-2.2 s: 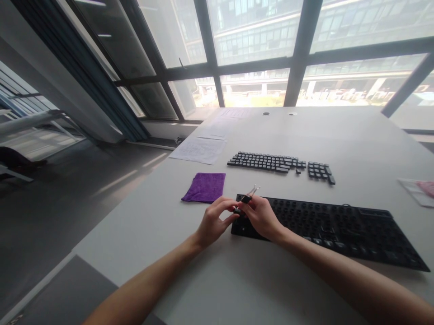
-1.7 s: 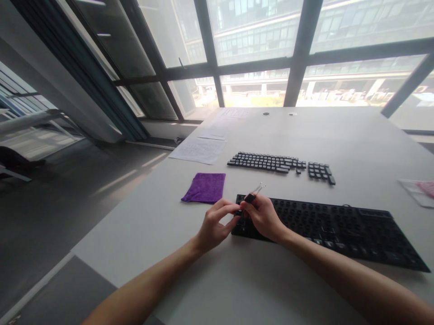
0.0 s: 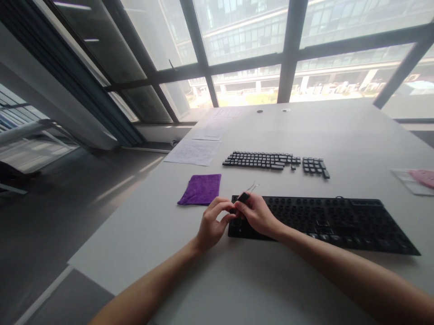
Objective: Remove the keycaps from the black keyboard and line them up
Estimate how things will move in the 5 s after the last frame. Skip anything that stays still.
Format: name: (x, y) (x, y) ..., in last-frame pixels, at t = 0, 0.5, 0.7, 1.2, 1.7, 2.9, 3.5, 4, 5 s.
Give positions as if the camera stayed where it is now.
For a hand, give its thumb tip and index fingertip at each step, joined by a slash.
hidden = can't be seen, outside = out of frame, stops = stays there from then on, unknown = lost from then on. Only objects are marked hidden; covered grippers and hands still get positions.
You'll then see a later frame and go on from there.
black wire keycap puller: (243, 198) (245, 196) (246, 196) (245, 196) (251, 190) (238, 212) (239, 229) (245, 215) (250, 212)
small black keycap: (232, 211) (220, 171) (223, 167) stops
left hand: (234, 214)/(235, 209) (225, 176)/(223, 171) (226, 170)/(226, 165) (226, 170)/(221, 162) (227, 171)/(220, 162) (231, 218)/(236, 223) (232, 218)/(239, 221) (240, 236)/(243, 230) (243, 224)/(242, 217)
right hand: (235, 204)/(238, 209) (235, 200)/(237, 207) (236, 199)/(238, 207) (236, 200)/(238, 207) (242, 193)/(243, 200) (236, 220)/(244, 223) (236, 235)/(237, 243) (239, 226)/(239, 231) (242, 217)/(239, 221)

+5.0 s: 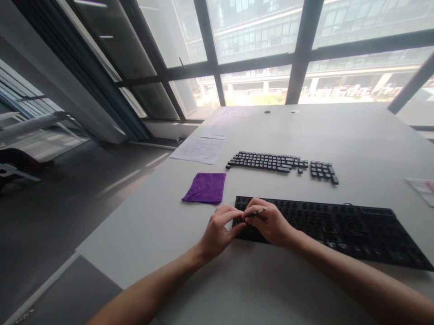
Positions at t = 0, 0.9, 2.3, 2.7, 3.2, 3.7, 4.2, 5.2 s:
black wire keycap puller: (255, 213) (254, 206) (255, 204) (258, 197) (259, 197) (258, 198) (258, 198) (267, 189)
small black keycap: (239, 219) (239, 216) (241, 214) (243, 212) (237, 191) (234, 177) (233, 167) (232, 167)
left hand: (246, 225)/(246, 218) (247, 222)/(247, 210) (242, 217)/(247, 208) (240, 218)/(248, 210) (238, 177)/(231, 179) (233, 179)/(234, 173) (232, 170)/(234, 167) (235, 170)/(237, 165)
right hand: (247, 217)/(243, 222) (246, 212)/(238, 211) (247, 208)/(243, 212) (250, 202)/(250, 209) (252, 201)/(250, 207) (250, 202)/(249, 208) (251, 203)/(250, 209) (259, 193)/(261, 191)

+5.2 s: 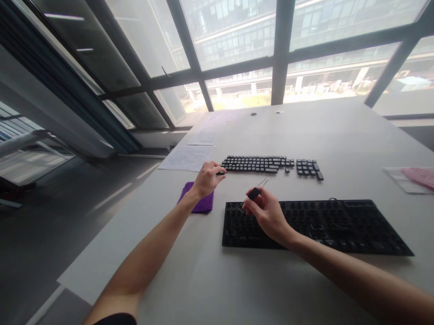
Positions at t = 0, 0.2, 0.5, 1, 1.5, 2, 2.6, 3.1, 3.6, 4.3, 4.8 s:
black wire keycap puller: (253, 194) (261, 193) (268, 199) (265, 200) (241, 215) (237, 219) (245, 226) (250, 222) (255, 218) (259, 214) (256, 213)
left hand: (224, 176)/(226, 171) (221, 176)/(222, 174) (221, 176)/(219, 172) (221, 175)/(220, 176) (234, 223)/(240, 227) (235, 224)/(236, 233) (235, 235)/(241, 236) (248, 243)/(245, 238) (242, 230)/(239, 213) (240, 224)/(243, 217) (246, 232)/(246, 221)
right hand: (245, 200)/(248, 197) (252, 199)/(255, 197) (260, 205)/(262, 204) (258, 204)/(258, 208) (239, 219)/(244, 227) (236, 224)/(245, 232) (243, 234)/(242, 241) (246, 229)/(244, 236) (247, 220)/(244, 226) stops

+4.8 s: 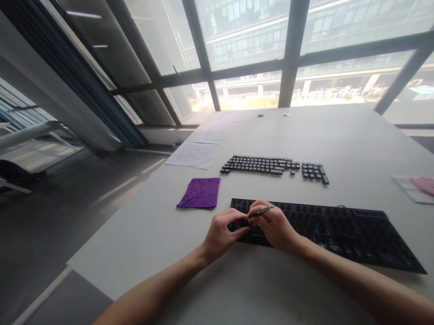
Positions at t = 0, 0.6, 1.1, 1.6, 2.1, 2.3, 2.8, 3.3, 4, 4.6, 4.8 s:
black wire keycap puller: (260, 211) (260, 204) (257, 211) (259, 204) (260, 204) (260, 204) (260, 204) (265, 199) (290, 194) (287, 198) (286, 197)
small black keycap: (245, 222) (249, 223) (246, 223) (226, 187) (229, 187) (230, 185) (231, 172) (231, 170) (235, 171) stops
long black spacebar keycap: hidden hidden hidden hidden hidden hidden hidden hidden (270, 238) (277, 230) (278, 234)
left hand: (250, 230)/(250, 219) (246, 227)/(255, 218) (243, 225)/(249, 220) (230, 189)/(231, 188) (229, 187)/(229, 182) (231, 186)/(233, 186) (232, 174)/(234, 174) (233, 171)/(233, 168) (282, 246)/(285, 237) (282, 242)/(283, 233) (280, 240)/(282, 230)
right hand: (253, 215)/(249, 221) (254, 209)/(253, 215) (251, 215)/(249, 219) (253, 207)/(253, 211) (254, 206)/(253, 212) (254, 206)/(254, 211) (254, 207)/(253, 210) (259, 201)/(258, 206) (283, 195)/(282, 202) (281, 198)/(282, 208) (281, 198)/(282, 207)

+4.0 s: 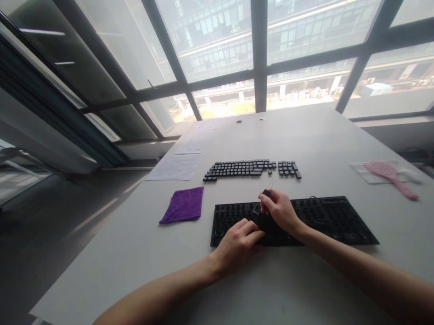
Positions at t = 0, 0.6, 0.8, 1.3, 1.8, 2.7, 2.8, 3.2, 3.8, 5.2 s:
long black spacebar keycap: (252, 239) (258, 230) (257, 234) (210, 177) (226, 178) (231, 180) stops
left hand: (263, 245)/(266, 236) (262, 242)/(263, 232) (259, 239)/(260, 230) (214, 181)/(213, 177) (228, 181)/(229, 175) (233, 181)/(232, 173) (231, 179)/(230, 174) (236, 237)/(237, 234) (237, 240)/(235, 240) (223, 180)/(222, 178)

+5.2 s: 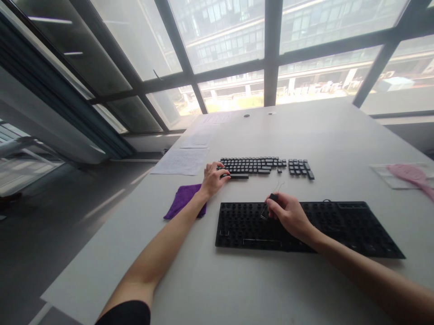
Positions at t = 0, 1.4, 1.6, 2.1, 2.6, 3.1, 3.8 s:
black wire keycap puller: (273, 198) (274, 198) (273, 198) (273, 198) (295, 185) (291, 215) (289, 223)
left hand: (229, 177)/(228, 175) (212, 169)/(216, 167) (224, 176)/(222, 170) (226, 179)/(225, 170) (237, 182)/(240, 180) (287, 255)/(275, 242) (286, 252)/(274, 240)
right hand: (267, 200)/(267, 206) (267, 200)/(267, 207) (267, 200)/(267, 206) (267, 200)/(267, 206) (288, 187)/(285, 191) (288, 222)/(291, 229) (287, 232)/(290, 239)

